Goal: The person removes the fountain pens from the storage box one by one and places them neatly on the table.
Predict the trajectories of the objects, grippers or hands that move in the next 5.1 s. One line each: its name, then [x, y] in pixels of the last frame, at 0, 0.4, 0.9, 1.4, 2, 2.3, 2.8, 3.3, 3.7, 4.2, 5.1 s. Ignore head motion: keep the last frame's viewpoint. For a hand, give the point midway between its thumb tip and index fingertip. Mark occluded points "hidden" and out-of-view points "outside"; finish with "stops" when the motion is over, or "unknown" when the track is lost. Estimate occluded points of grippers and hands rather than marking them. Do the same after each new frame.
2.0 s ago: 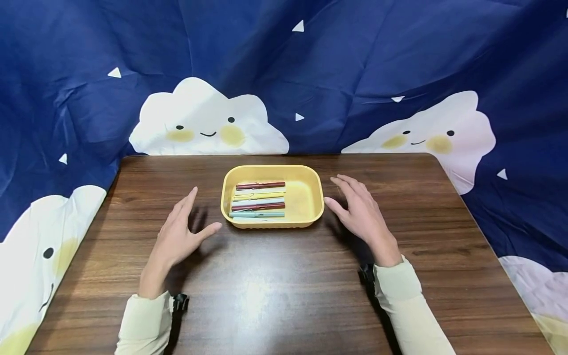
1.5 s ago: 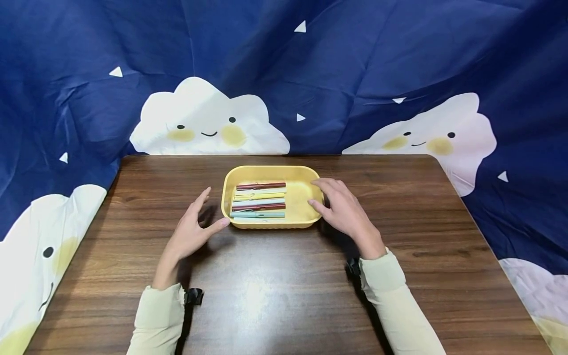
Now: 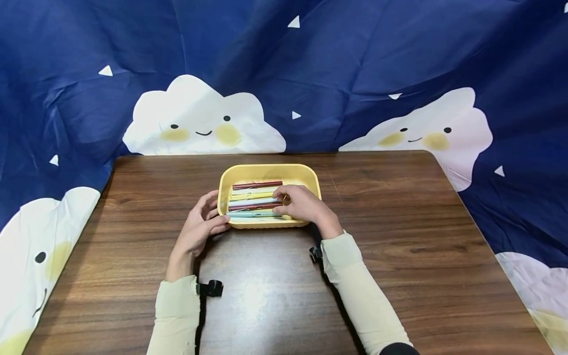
mint green fountain pen: [255, 214] [255, 214] [255, 214] [255, 213] [255, 208] [255, 207] [258, 205] [264, 198] [269, 193] [274, 190] [287, 185]
right hand: [279, 206] [278, 212] [278, 213] [278, 212] [277, 204] [279, 203] [283, 200] [292, 195] [296, 191] [303, 187] [315, 185]

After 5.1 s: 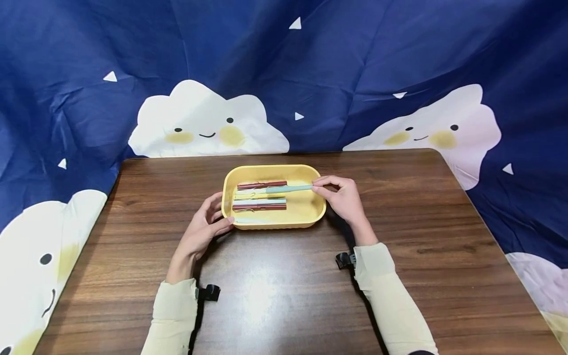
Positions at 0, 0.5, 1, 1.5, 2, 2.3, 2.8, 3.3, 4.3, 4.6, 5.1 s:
mint green fountain pen: [291, 188] [300, 188] [304, 187] [312, 186] [320, 184] [327, 183] [337, 182] [346, 180] [353, 176] stops
right hand: [319, 187] [328, 185] [335, 185] [344, 185] [351, 184] [359, 182] [367, 182] [376, 181] [379, 175] stops

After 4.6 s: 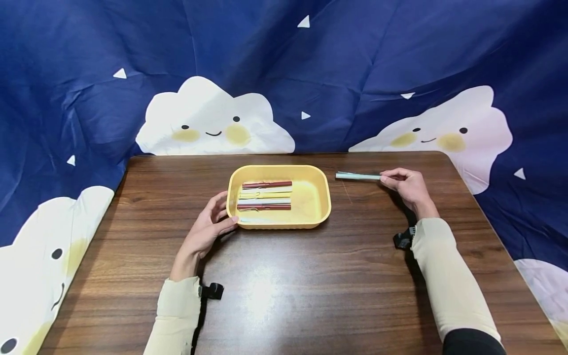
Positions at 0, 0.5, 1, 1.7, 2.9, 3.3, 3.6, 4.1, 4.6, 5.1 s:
right hand: [385, 176] [382, 176] [382, 179] [382, 171] [346, 168] [330, 173] [316, 180] [297, 188] [285, 201] [283, 213]

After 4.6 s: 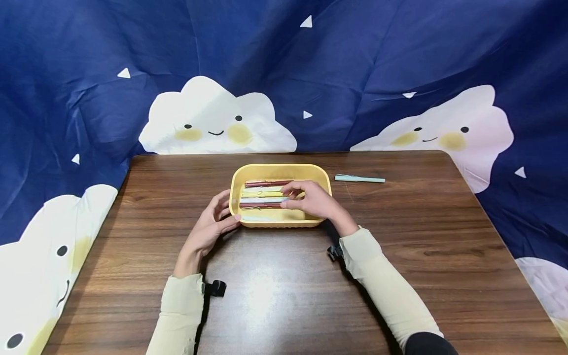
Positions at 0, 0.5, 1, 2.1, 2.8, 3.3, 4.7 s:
white fountain pen: [266, 220] [266, 220] [266, 220] [265, 218] [269, 208] [278, 197] [316, 190]
right hand: [287, 200] [286, 211] [287, 219] [288, 217] [291, 209] [301, 201] [337, 192]

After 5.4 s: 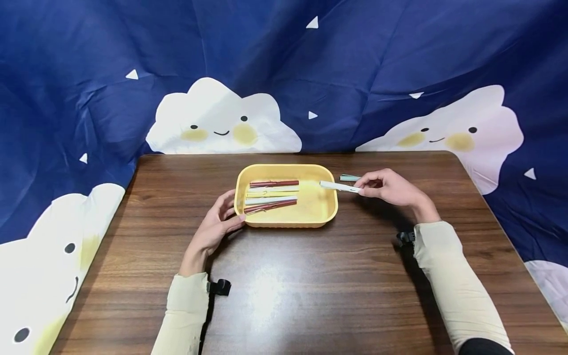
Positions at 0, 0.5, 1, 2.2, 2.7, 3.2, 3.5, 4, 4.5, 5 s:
white fountain pen: [343, 187] [354, 185] [359, 185] [362, 183] stops
right hand: [364, 191] [373, 189] [379, 188] [381, 184] [381, 184] [381, 182] [382, 181] [378, 179] [372, 174] [357, 174]

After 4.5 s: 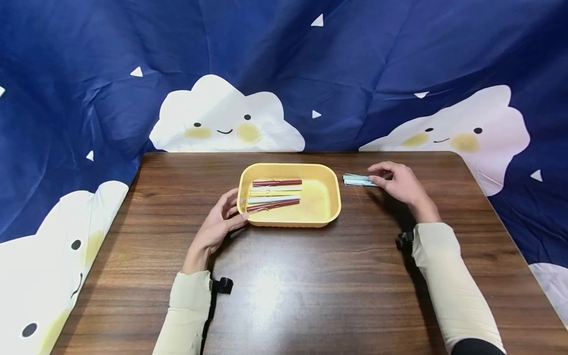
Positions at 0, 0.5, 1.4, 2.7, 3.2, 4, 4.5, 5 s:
right hand: [375, 174] [360, 174] [325, 182] [289, 199] [290, 207] [293, 211] [294, 209] [297, 205]

